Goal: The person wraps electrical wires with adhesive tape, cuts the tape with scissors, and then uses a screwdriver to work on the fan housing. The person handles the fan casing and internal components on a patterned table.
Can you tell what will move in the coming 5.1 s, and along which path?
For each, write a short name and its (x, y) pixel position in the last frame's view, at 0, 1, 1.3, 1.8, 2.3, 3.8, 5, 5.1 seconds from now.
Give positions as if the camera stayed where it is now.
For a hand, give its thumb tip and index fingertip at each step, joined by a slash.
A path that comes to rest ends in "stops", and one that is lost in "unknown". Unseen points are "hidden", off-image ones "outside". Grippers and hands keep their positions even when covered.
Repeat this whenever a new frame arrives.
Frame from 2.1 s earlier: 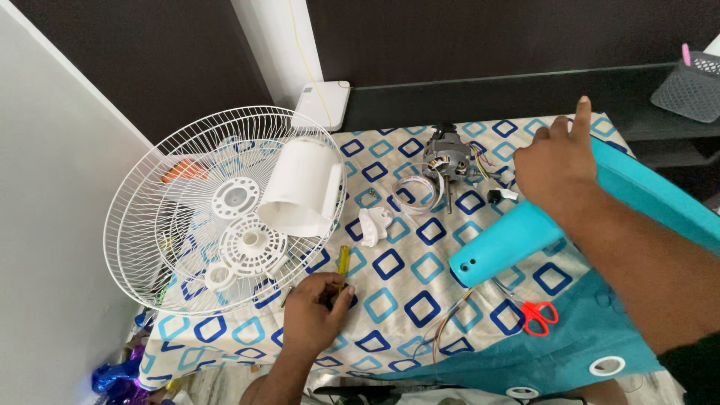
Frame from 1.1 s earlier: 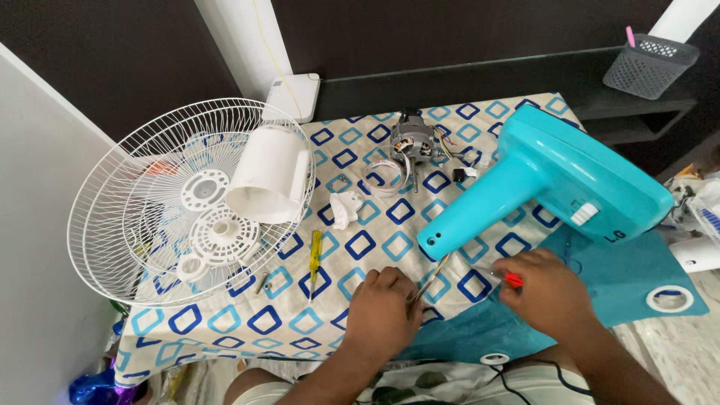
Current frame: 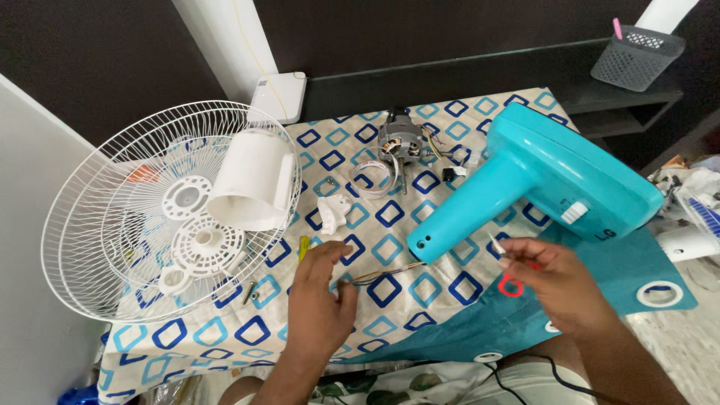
teal fan base with neck: (534, 180) (534, 180) (534, 180) (529, 179) (567, 141) (472, 221) (481, 198) (479, 195)
red-handled scissors: (512, 273) (265, 308) stops
left hand: (350, 278)/(348, 248) (258, 306)/(250, 294) (308, 305)/(301, 297) (430, 314)/(427, 300) (427, 302)/(421, 266) (341, 303)/(386, 205) (422, 212)/(412, 191) (421, 207)/(409, 187)
right hand: (508, 264)/(501, 248) (427, 282)/(417, 268) (512, 245)/(520, 228) (589, 224)/(622, 181) (618, 214)/(642, 198) (509, 264)/(521, 224) (553, 192)/(557, 180) (563, 200)/(563, 187)

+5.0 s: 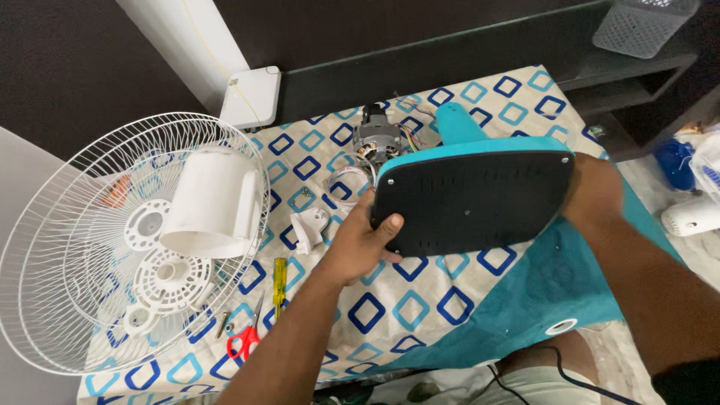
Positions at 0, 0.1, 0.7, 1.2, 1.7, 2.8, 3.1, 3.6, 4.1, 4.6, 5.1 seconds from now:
yellow screwdriver: (279, 289) (279, 289) (279, 289) (279, 289) (279, 289) (302, 304) (395, 316) (427, 285) (423, 280) (426, 278) (420, 283)
left hand: (403, 215)/(393, 189) (402, 209)/(390, 185) (387, 241)/(375, 214) (362, 333)/(361, 324) (251, 353)/(239, 341) (271, 327)/(270, 323) (356, 302)/(356, 296) (395, 238)/(391, 198) (404, 240)/(394, 206) (399, 244)/(382, 197) (398, 247)/(382, 204)
right hand: (550, 177)/(555, 163) (562, 185)/(562, 170) (569, 177)/(572, 165) (583, 182)/(592, 196) (377, 308)/(378, 285) (468, 312)/(454, 288) (450, 293)/(429, 271) (415, 278)/(414, 283) (412, 271)/(408, 280) (414, 265)/(404, 272) (407, 269)/(402, 281)

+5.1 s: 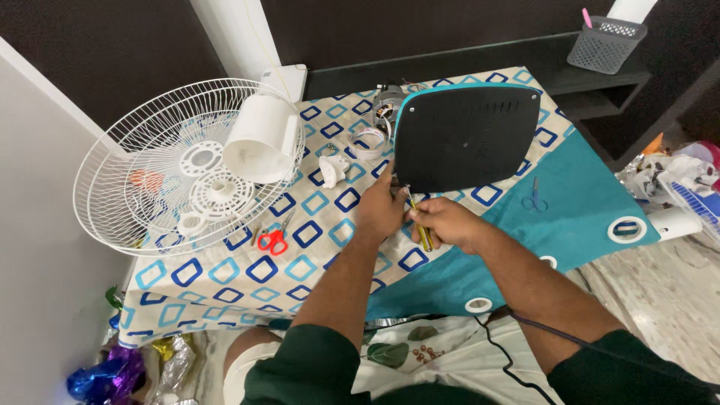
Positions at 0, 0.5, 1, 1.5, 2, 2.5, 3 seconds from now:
yellow screwdriver: (421, 227) (419, 228) (425, 221) (417, 208) (421, 222) (428, 232) (439, 218)
right hand: (411, 212)/(406, 225) (414, 213)/(407, 227) (414, 202)/(406, 211) (414, 214)/(420, 217) (410, 208)/(414, 217) (408, 218)/(420, 221) (438, 200)/(421, 204)

